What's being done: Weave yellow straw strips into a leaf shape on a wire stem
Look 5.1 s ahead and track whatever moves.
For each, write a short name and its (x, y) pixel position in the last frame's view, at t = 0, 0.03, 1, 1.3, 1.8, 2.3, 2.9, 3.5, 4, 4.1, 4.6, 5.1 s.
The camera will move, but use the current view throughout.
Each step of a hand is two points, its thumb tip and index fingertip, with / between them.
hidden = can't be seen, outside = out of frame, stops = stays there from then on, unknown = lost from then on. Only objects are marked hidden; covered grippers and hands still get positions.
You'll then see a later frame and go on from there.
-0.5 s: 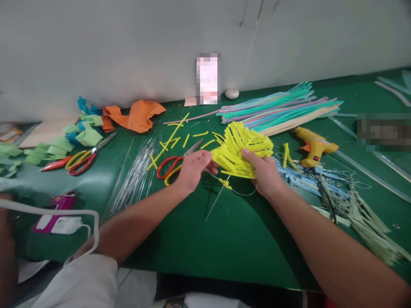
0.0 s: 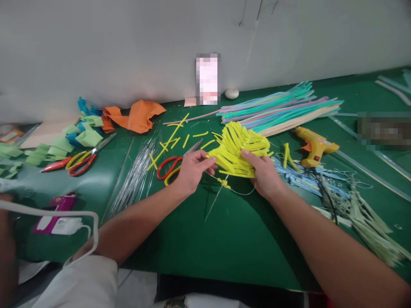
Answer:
yellow woven leaf on wire stem: (240, 152) (236, 150) (213, 156) (212, 157) (213, 156) (215, 157) (218, 156) (211, 158) stops
left hand: (214, 156)/(207, 161) (211, 154)/(205, 159) (223, 175)/(225, 167) (219, 174)/(225, 171) (212, 176)/(228, 166) (219, 177)/(228, 167) (211, 169)/(212, 170) (224, 180)/(232, 173) (225, 181)/(230, 176) (224, 181)/(230, 176) (221, 179)/(229, 176) (221, 178)/(229, 175)
right hand: (238, 149)/(235, 148) (238, 149)/(234, 149) (232, 159)/(231, 168) (229, 158)/(229, 165) (230, 155)/(232, 165) (233, 152)/(235, 163) (235, 151)/(236, 160) (230, 156)/(232, 165) (229, 159)/(231, 166) (230, 160)/(230, 166) (228, 162)/(228, 165) (227, 163)/(229, 166)

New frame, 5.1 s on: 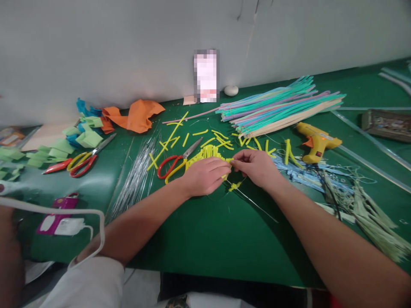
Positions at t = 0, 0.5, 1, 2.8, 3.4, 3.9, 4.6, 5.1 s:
yellow woven leaf on wire stem: (209, 156) (209, 156) (209, 159) (214, 152) (213, 162) stops
scissors with red and yellow handles: (180, 161) (180, 161) (180, 161) (180, 161) (181, 164) (180, 163) (212, 156) (225, 157)
left hand: (222, 176)/(229, 172) (223, 175)/(229, 167) (225, 167)/(227, 168) unknown
right hand: (227, 161)/(229, 164) (229, 161)/(228, 165) (229, 166)/(229, 169) (241, 147)/(240, 154) (235, 157)/(232, 160) (236, 156)/(232, 158) (216, 177)/(224, 155) (225, 170)/(226, 150)

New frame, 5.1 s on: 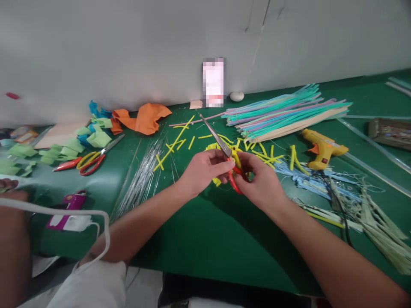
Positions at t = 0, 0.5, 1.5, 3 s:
scissors with red and yellow handles: (231, 161) (267, 148) (269, 176) (261, 174)
left hand: (227, 158)/(227, 159) (221, 177)/(226, 154) (215, 176)/(224, 156) (216, 177)/(221, 147)
right hand: (230, 173)/(231, 154) (258, 157)/(271, 145) (266, 186)/(277, 174) (260, 181)/(271, 179)

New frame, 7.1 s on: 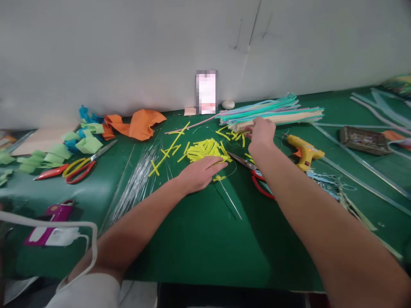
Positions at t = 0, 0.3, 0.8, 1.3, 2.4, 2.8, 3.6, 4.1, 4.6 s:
yellow woven leaf on wire stem: (208, 152) (208, 153) (215, 158) (216, 157) (218, 151) (228, 145) (216, 149) (214, 154) (214, 154)
long yellow pipe cleaner: (170, 149) (170, 149) (170, 149) (176, 144) (164, 119) (181, 124) (167, 117) (156, 111) (158, 140)
left hand: (207, 172)/(225, 164) (209, 174)/(226, 166) (211, 175)/(225, 166) (166, 152)/(166, 150) (171, 125)/(175, 132) (184, 134)/(185, 141) unknown
right hand: (253, 119)/(254, 115) (245, 126)/(247, 119) (225, 167)/(228, 177) (229, 163)/(226, 172) (237, 158)/(228, 169) (247, 154)/(238, 165) (224, 176)/(220, 181) (229, 171)/(231, 165) (228, 167)/(228, 153)

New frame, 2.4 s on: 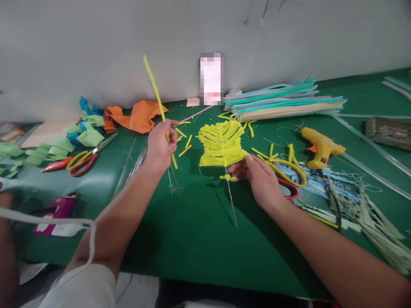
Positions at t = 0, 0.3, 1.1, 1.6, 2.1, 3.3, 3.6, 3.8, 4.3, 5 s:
yellow woven leaf on wire stem: (222, 145) (232, 138) (219, 143) (217, 148) (217, 148) (231, 129) (235, 127) (234, 127) (223, 136) (230, 133)
long yellow pipe cleaner: (161, 109) (179, 114) (162, 105) (148, 98) (154, 132) (188, 151) (176, 150) (177, 151) (179, 152) (184, 153)
left hand: (169, 116)/(174, 124) (183, 126)/(185, 133) unknown
right hand: (243, 153)/(232, 165) (254, 149)/(243, 160) (227, 173)/(223, 178) (233, 167)/(236, 160) (232, 162)/(233, 147) (248, 153)/(252, 149) (249, 154)/(253, 149) (250, 154)/(254, 149) (238, 160)/(243, 155) (236, 159)/(241, 156)

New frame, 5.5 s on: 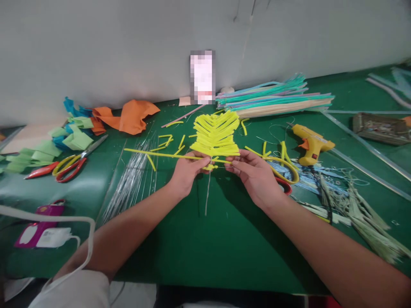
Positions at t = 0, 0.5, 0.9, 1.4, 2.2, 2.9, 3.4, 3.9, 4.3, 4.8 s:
yellow woven leaf on wire stem: (216, 134) (216, 138) (217, 136) (216, 136) (217, 134) (213, 131) (222, 135) (222, 136) (224, 134) (226, 136)
long yellow pipe cleaner: (178, 157) (180, 157) (184, 156) (181, 156) (198, 154) (211, 150) (226, 159) (228, 159) (229, 158) (233, 157)
left hand: (209, 157)/(204, 158) (209, 157)/(203, 157) (208, 156)/(203, 151) (209, 157)/(202, 151) (204, 154)/(196, 147) (200, 151)/(192, 147) (208, 156)/(202, 149) (207, 157)/(205, 154) (207, 158)/(201, 142) (208, 161)/(202, 149)
right hand: (228, 160)/(232, 151) (232, 157)/(232, 154) (230, 161)/(230, 153) (230, 162)/(233, 159) (245, 150)/(248, 151) (261, 144)/(260, 140) (230, 157)/(231, 158) (230, 159)/(230, 160) (232, 156)/(232, 160) (234, 153)/(233, 158)

